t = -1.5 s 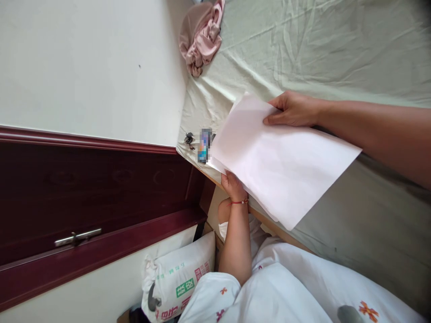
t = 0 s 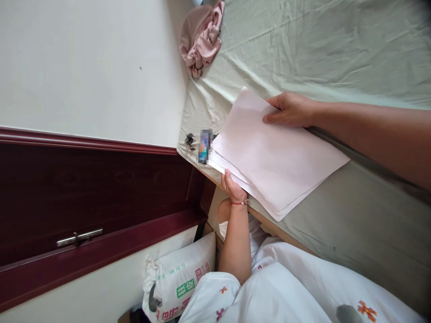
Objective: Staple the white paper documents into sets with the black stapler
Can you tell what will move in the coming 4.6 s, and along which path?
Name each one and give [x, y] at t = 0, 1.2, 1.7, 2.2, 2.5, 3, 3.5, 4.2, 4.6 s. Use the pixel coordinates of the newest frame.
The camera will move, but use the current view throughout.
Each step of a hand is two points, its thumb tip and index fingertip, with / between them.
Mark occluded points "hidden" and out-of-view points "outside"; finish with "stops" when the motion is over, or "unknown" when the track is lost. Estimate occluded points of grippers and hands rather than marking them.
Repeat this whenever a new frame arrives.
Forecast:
stack of white paper documents: [274, 156] [276, 161] [278, 162] [278, 162] [278, 161] [278, 162] [278, 163] [213, 145] [216, 128]
left hand: [223, 170]/[225, 165] [222, 169]/[226, 164] [223, 170]/[226, 165] [226, 167]/[228, 163] [227, 168]/[231, 163] [232, 167]/[236, 162] [230, 166]/[233, 159] [188, 174]/[194, 159] [192, 163]/[194, 148]
right hand: [263, 125]/[261, 122] [260, 119]/[266, 117] [262, 120]/[265, 120] [261, 120]/[266, 120] [261, 120]/[265, 119] [257, 122]/[266, 121] [259, 122]/[260, 117] [252, 124]/[256, 127] [258, 132]/[250, 140]

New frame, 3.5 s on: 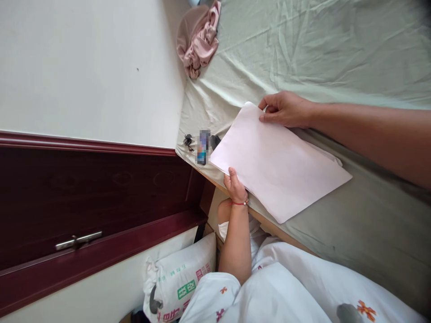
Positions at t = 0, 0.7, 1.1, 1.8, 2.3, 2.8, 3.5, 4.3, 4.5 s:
stack of white paper documents: [276, 162] [211, 145] [213, 129] [235, 128] [230, 122] [205, 127] [231, 135] [240, 141] [230, 138]
left hand: [229, 167]/[232, 159] [186, 175]/[192, 160] [190, 164]/[192, 149] [228, 185]/[213, 173] [215, 178]/[209, 167] [208, 180]/[195, 171] [225, 181]/[213, 173] unknown
right hand: [257, 122]/[258, 117] [250, 124]/[254, 127] [256, 132]/[248, 140] [264, 132]/[253, 120] [262, 128]/[256, 118] [260, 131]/[252, 125] [260, 128]/[251, 122] [260, 134]/[254, 128] [260, 138]/[257, 128]

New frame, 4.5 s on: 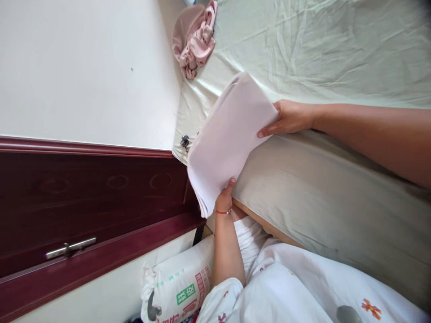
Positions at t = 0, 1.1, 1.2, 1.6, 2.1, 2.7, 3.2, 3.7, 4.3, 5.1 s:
stack of white paper documents: [229, 139] [225, 140] [225, 143] [291, 195] [297, 180] [285, 170] [287, 164] [288, 160] [293, 159] [300, 166]
left hand: [232, 179]/[223, 174] [210, 179]/[210, 173] [209, 180]/[210, 175] [232, 184]/[231, 191] [246, 170]/[243, 174] [217, 159]/[208, 155] [221, 153]/[216, 147] [227, 154]/[222, 145] [225, 157]/[224, 148] [213, 169]/[211, 161]
right hand: [260, 139]/[256, 129] [257, 136]/[257, 131] [255, 132]/[250, 120] [256, 130]/[248, 129] [264, 146]/[266, 144] [266, 134]/[272, 133] [266, 128]/[265, 128] [267, 122]/[268, 123] [270, 123]/[270, 124] [263, 134]/[263, 136]

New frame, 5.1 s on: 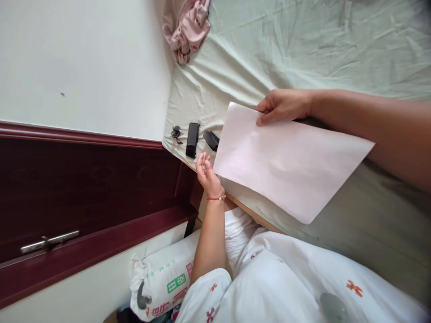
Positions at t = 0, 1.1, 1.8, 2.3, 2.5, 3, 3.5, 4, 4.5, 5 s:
stack of white paper documents: [291, 160] [263, 149] [262, 147] [261, 148] [264, 149] [262, 149] [262, 151] [262, 150] [260, 150] [257, 147]
left hand: [205, 160]/[204, 153] [217, 163]/[221, 165] [214, 165]/[220, 172] unknown
right hand: [257, 127]/[257, 129] [262, 124]/[258, 122] [261, 118]/[252, 116] [263, 118]/[256, 119] [260, 119]/[254, 118] [262, 123]/[251, 116] [261, 122]/[253, 117] [262, 123]/[254, 118] [262, 123]/[253, 117] [264, 124]/[254, 122]

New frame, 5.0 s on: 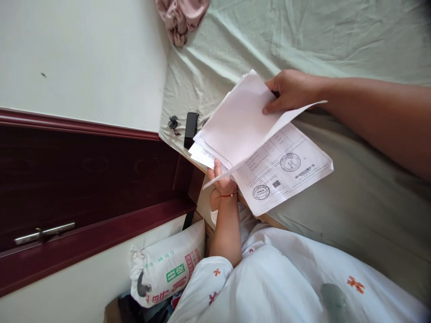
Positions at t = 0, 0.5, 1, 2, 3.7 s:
stack of white paper documents: [259, 139] [257, 139] [261, 145] [263, 152] [204, 120]
left hand: [214, 158]/[220, 155] [214, 159]/[215, 151] [212, 161]/[212, 153] [218, 153]/[219, 152] [189, 156]/[195, 143]
right hand: [269, 114]/[258, 111] [269, 115]/[260, 110] [266, 113]/[258, 109] [259, 113]/[264, 112] [264, 130]/[248, 121]

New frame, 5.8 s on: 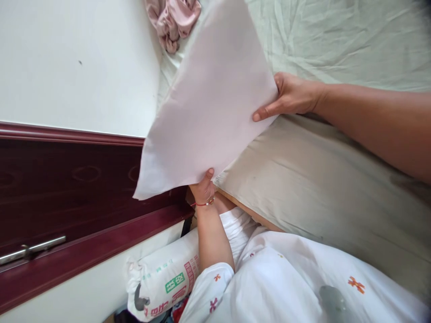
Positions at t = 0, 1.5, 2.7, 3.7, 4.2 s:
stack of white paper documents: [209, 109] [211, 111] [208, 122] [282, 162] [282, 158]
left hand: [213, 168]/[196, 159] [211, 167]/[200, 160] [199, 169]/[199, 170] [227, 157]/[221, 159] [228, 157]/[216, 164]
right hand: [255, 122]/[247, 112] [256, 124]/[250, 114] [252, 125]/[257, 116] [259, 133]/[254, 131] [256, 131]/[255, 125]

